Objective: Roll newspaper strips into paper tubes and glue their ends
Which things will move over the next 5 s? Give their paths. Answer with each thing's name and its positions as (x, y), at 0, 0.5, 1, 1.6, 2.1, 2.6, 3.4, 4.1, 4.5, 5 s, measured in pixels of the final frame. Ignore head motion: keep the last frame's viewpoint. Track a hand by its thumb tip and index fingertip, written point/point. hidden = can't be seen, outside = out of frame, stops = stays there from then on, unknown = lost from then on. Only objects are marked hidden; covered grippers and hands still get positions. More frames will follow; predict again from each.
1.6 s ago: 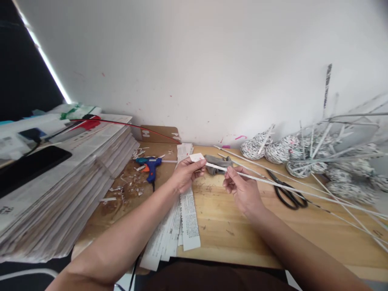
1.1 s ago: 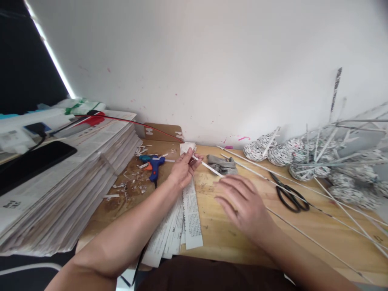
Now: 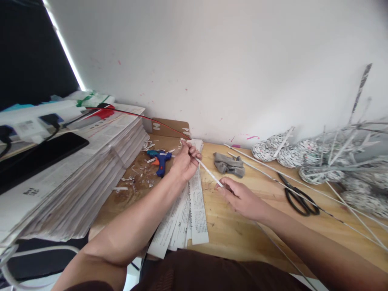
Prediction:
long rolled newspaper tube: (238, 203) (239, 209) (237, 209) (236, 208) (236, 210) (238, 212) (236, 198) (213, 177) (210, 177) (244, 215)
left hand: (183, 138)/(190, 146) (184, 139)/(190, 146) (187, 141)/(192, 148) (187, 141)/(193, 148) (186, 141)/(194, 150) (180, 139)/(187, 147) (174, 140)/(183, 146) (182, 144)/(187, 149) (183, 143)/(189, 150) (178, 139)/(186, 147)
right hand: (219, 187)/(219, 192) (213, 180)/(213, 188) (210, 176)/(211, 183) (208, 170)/(204, 180) (204, 172)/(205, 182) (228, 193)/(230, 215) (242, 208)/(246, 217) (213, 183)/(218, 184) (210, 180)/(213, 188) (231, 198)/(239, 218)

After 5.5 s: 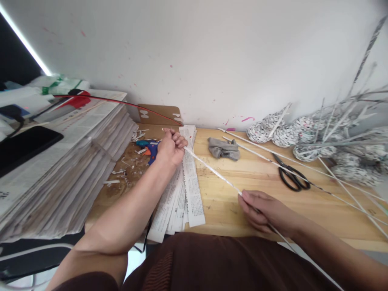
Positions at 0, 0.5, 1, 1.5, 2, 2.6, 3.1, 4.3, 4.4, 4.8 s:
long rolled newspaper tube: (236, 190) (228, 182) (227, 180) (233, 195) (232, 190) (232, 194) (234, 191) (219, 178) (219, 178) (233, 191)
right hand: (240, 194)/(246, 211) (231, 187)/(236, 199) (229, 188)/(231, 193) (207, 170)/(205, 181) (205, 163)/(204, 175) (199, 159)/(198, 168) (223, 175)/(231, 194) (219, 183)/(222, 190) (220, 178)/(223, 192) (228, 177)/(228, 200)

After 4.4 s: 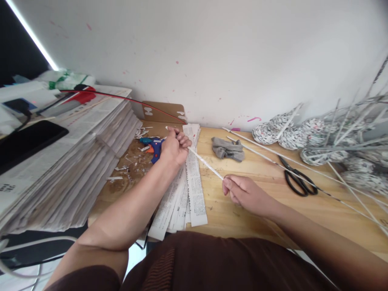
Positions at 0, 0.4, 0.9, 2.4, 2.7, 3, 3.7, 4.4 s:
long rolled newspaper tube: (222, 179) (238, 193) (237, 185) (241, 199) (242, 203) (240, 199) (239, 199) (239, 203)
right hand: (224, 179)/(227, 193) (232, 179)/(231, 202) (243, 189)/(241, 202) (225, 180)/(227, 195) (217, 178)/(218, 190) (219, 176)/(216, 189) (209, 164)/(207, 178) (211, 171)/(212, 183)

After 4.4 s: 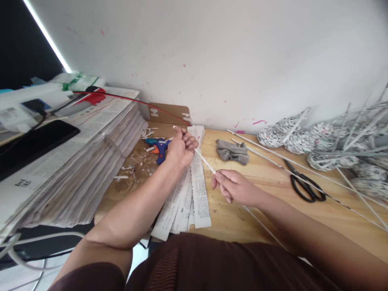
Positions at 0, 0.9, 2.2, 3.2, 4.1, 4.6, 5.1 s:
long rolled newspaper tube: (244, 207) (213, 163) (241, 195) (241, 192) (230, 164) (222, 188) (253, 229)
left hand: (176, 124)/(184, 132) (180, 127)/(186, 134) (190, 127)/(196, 137) (207, 136)/(211, 139) (221, 144)/(225, 146) (213, 171)/(215, 173) (210, 181)/(211, 182)
right hand: (216, 174)/(217, 186) (208, 168)/(212, 167) (209, 155)/(212, 167) (215, 155)/(217, 166) (225, 167)/(226, 172) (220, 188)/(222, 198) (219, 191)/(228, 209)

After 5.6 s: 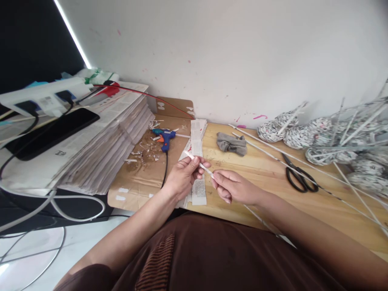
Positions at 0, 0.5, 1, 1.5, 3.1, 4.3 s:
long rolled newspaper tube: (233, 195) (212, 174) (227, 197) (218, 196) (192, 189) (196, 181)
blue hot glue gun: (166, 137) (166, 137) (166, 137) (166, 137) (178, 122) (206, 131)
left hand: (202, 158)/(204, 162) (203, 161)/(204, 161) (200, 163)/(201, 161) (196, 165)/(194, 161) (155, 159)/(153, 159) (169, 144)/(169, 142)
right hand: (213, 173)/(216, 188) (210, 178)/(214, 183) (208, 168)/(209, 174) (191, 158)/(192, 161) (170, 131)/(175, 131) (201, 142)/(205, 152)

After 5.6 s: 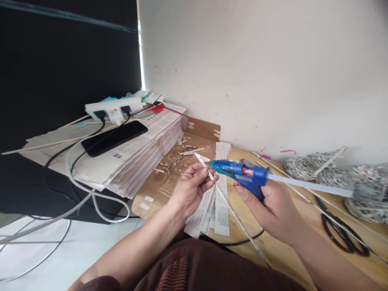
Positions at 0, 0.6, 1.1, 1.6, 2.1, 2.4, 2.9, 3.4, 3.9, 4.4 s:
long rolled newspaper tube: (233, 212) (232, 210) (232, 210) (228, 219) (223, 219) (220, 218) (262, 223) (286, 233) (276, 225) (297, 249)
blue hot glue gun: (247, 175) (244, 181) (248, 166) (214, 158) (194, 154) (195, 154) (198, 157) stops
left hand: (210, 170)/(205, 168) (209, 169)/(209, 168) (208, 170)/(206, 168) (203, 184)/(202, 182) (201, 186)/(198, 184) (199, 182)/(196, 181) (221, 176)/(217, 175) (241, 182)/(238, 179) (249, 190)/(244, 191) (247, 191)/(242, 190)
right hand: (238, 190)/(234, 187) (238, 192)/(235, 183) (239, 176)/(237, 176) unknown

